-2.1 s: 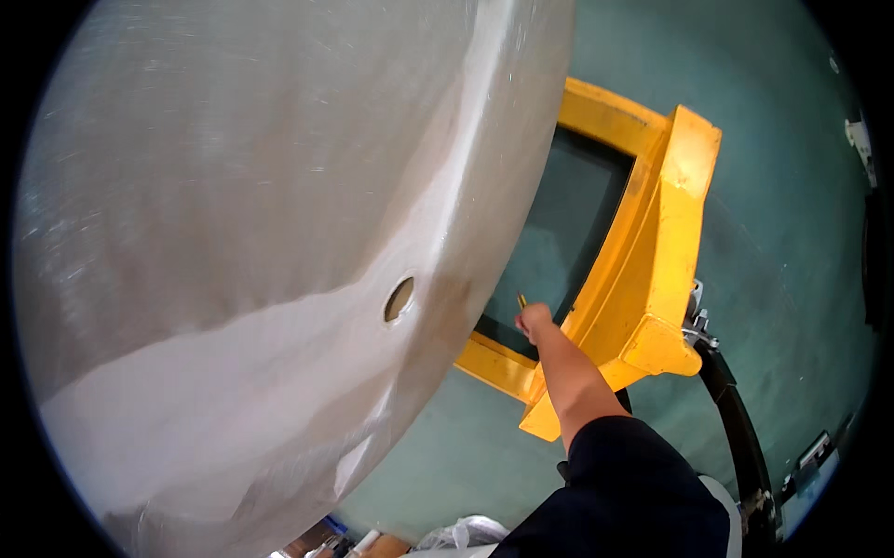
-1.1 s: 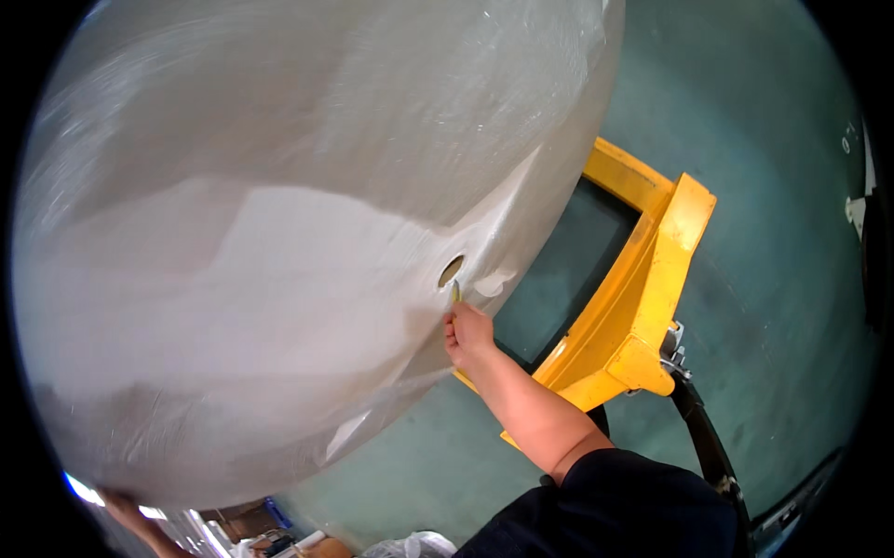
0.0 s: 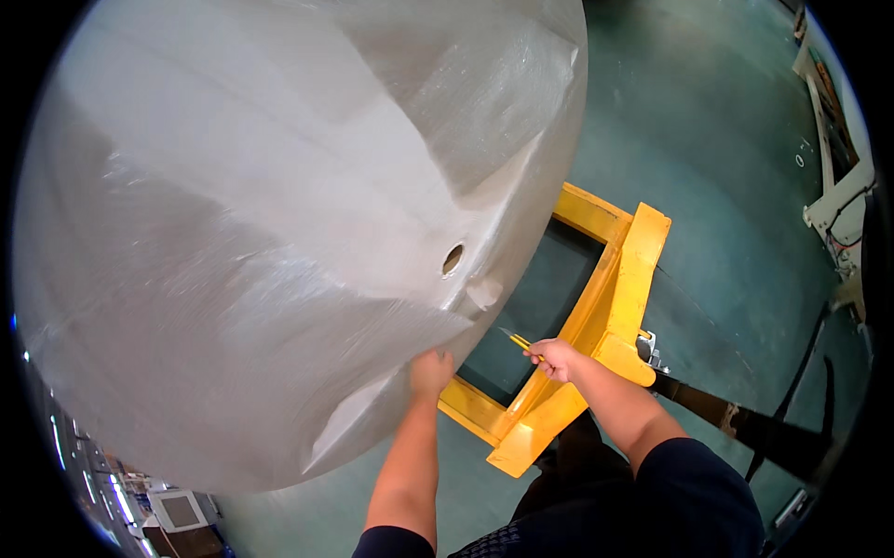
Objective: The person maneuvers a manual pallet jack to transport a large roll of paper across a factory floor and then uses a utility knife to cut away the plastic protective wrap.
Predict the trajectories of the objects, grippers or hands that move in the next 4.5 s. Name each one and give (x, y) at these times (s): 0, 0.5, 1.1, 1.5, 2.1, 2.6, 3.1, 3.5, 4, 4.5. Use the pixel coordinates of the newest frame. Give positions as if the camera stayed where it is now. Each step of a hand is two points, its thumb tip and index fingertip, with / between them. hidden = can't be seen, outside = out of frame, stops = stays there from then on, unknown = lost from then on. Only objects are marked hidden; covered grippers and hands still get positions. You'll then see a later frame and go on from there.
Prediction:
yellow utility knife: (521, 343) (513, 320) (536, 334) (585, 357) (522, 399) (473, 223) (419, 352) (397, 377) (347, 525) outside
clear plastic wrap: (335, 328) (340, 433) (413, 400) (314, 160) stops
left hand: (448, 356)/(438, 350) (457, 334)/(440, 317) (510, 413)/(500, 418) (488, 465)/(486, 464) (437, 513)/(437, 507) (411, 503)/(415, 501) (449, 479)/(445, 469) (453, 501)/(448, 488) outside/(417, 554) outside
right hand: (530, 350)/(528, 353) (520, 320)/(518, 327) (542, 333)/(536, 340) (591, 365)/(590, 366) (522, 417)/(527, 413) (464, 244)/(474, 224) (401, 378)/(415, 368) (386, 402)/(394, 387) (354, 533)/(346, 522) outside

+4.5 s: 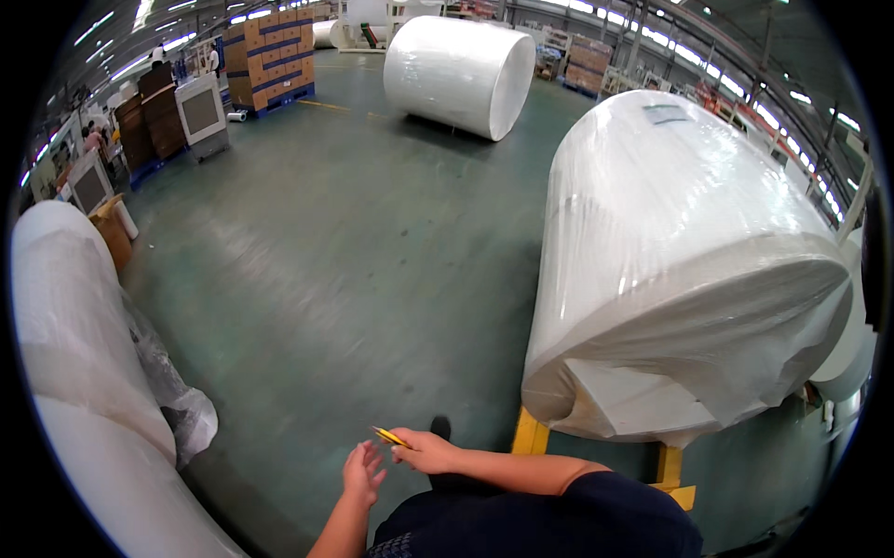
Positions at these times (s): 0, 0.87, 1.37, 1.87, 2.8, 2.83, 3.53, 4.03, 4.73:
yellow utility knife: (390, 438) (490, 268) (503, 289) (520, 172) (573, 191) (574, 193) (623, 217) (655, 236) (726, 257)
left hand: (358, 445)/(370, 445) (345, 228)/(366, 237) (413, 157)/(421, 170) (372, 193)/(371, 202) (487, 150)/(485, 152) (488, 150)/(486, 151) (625, 165)/(625, 168) (611, 170)/(609, 171) (679, 199)/(677, 200)
right hand: (395, 450)/(385, 440) (487, 273)/(487, 276) (499, 287)/(497, 292) (518, 170)/(517, 173) (577, 191)/(575, 192) (577, 194)/(575, 195) (557, 209)/(557, 214) (662, 237)/(658, 242) (727, 254)/(727, 258)

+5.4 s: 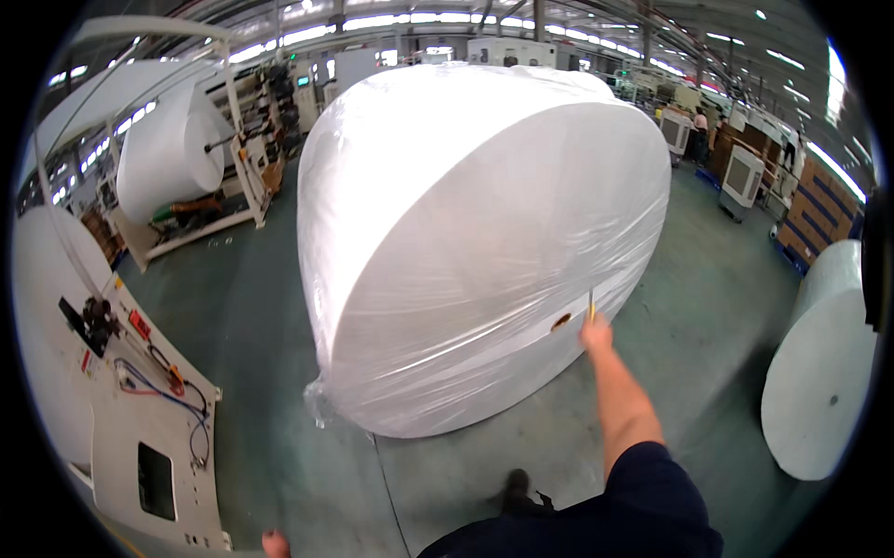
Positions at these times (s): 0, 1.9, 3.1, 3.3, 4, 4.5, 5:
yellow utility knife: (591, 310) (512, 396) (612, 281) (606, 327) (594, 307) (584, 298) (577, 315)
clear plastic wrap: (475, 244) (475, 244) (497, 233) (495, 244) (495, 246) (500, 255) (508, 255)
left hand: (281, 522)/(279, 521) (250, 140)/(235, 106) (567, 254)/(572, 245) (568, 265)/(572, 255) (551, 306)/(549, 306) (558, 312)/(557, 314) (559, 319)/(559, 321)
right hand: (594, 316)/(596, 320) (511, 398)/(510, 395) (611, 293)/(603, 293) (608, 334)/(602, 335) (602, 314)/(600, 316) (588, 306)/(591, 312) (579, 330)/(584, 332)

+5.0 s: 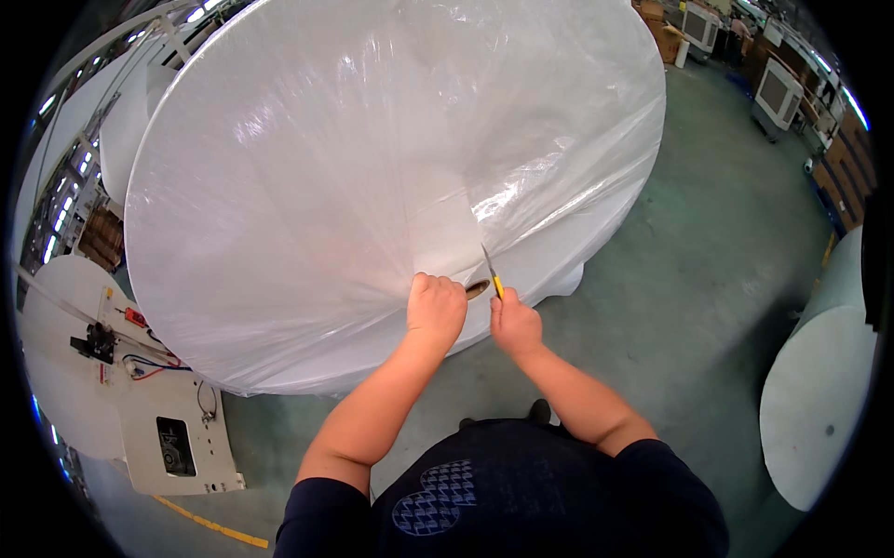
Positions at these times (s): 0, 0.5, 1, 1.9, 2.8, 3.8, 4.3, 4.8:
yellow utility knife: (496, 282) (497, 303) (520, 242) (469, 40) outside outside outside outside
clear plastic wrap: (398, 202) (395, 203) (392, 143) (355, 32) outside outside outside outside
left hand: (448, 300)/(448, 303) (448, 330)/(444, 334) (399, 288)/(375, 253) (328, 127)/(308, 91) (114, 127)/(117, 124) outside outside outside
right hand: (495, 304)/(504, 305) (511, 329)/(517, 326) (518, 257)/(519, 251) (477, 41)/(474, 29) outside outside outside outside

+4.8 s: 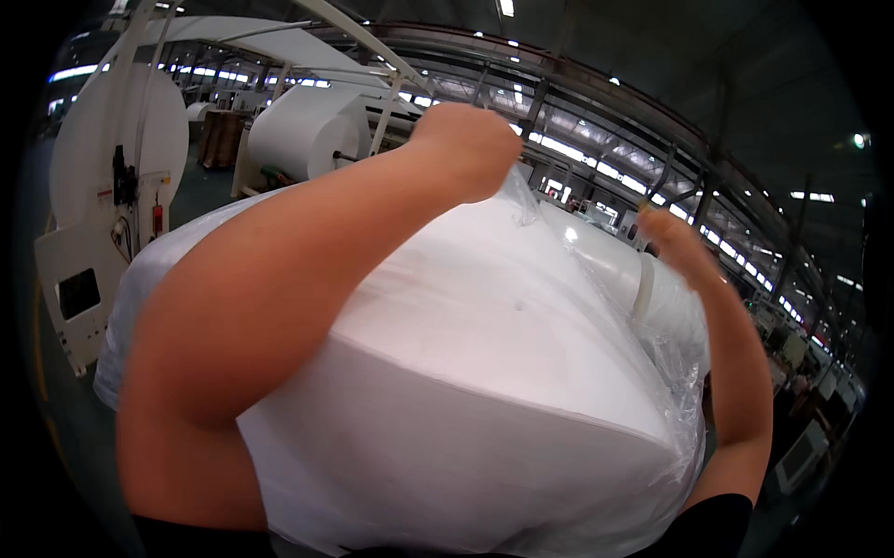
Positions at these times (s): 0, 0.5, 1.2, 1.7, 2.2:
yellow utility knife: (644, 211) (595, 273) (650, 292) (683, 341) (717, 455)
clear plastic wrap: (524, 216) (504, 210) (521, 199) (518, 193) (540, 203)
left hand: (484, 163)/(483, 167) (391, 155)/(388, 153) (245, 107)/(242, 102) (170, 175)/(164, 170) (283, 501)/(279, 492)
right hand: (642, 230)/(648, 235) (608, 281)/(607, 277) (675, 309)/(680, 307) (688, 351)/(691, 347) (708, 448)/(700, 448)

